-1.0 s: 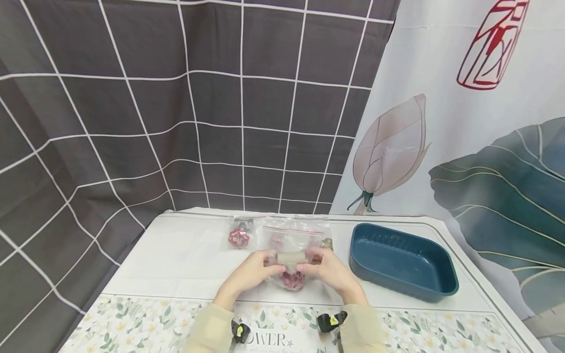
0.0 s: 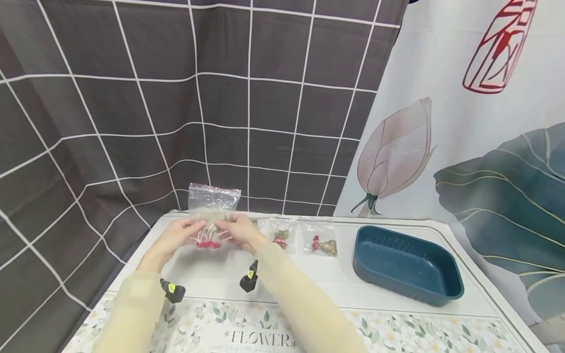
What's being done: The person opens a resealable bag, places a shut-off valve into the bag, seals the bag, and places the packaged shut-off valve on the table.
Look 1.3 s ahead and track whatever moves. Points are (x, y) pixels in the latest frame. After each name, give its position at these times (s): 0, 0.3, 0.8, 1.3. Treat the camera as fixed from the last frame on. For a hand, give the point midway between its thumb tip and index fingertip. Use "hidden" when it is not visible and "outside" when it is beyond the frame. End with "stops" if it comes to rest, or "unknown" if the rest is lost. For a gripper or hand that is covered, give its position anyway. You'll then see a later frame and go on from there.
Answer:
clear resealable bag with red-handled shut-off valve: (210, 222) (209, 232) (207, 238) (206, 240)
left hand: (206, 224) (205, 232) (205, 236) (202, 237)
right hand: (219, 224) (215, 233) (215, 238) (217, 238)

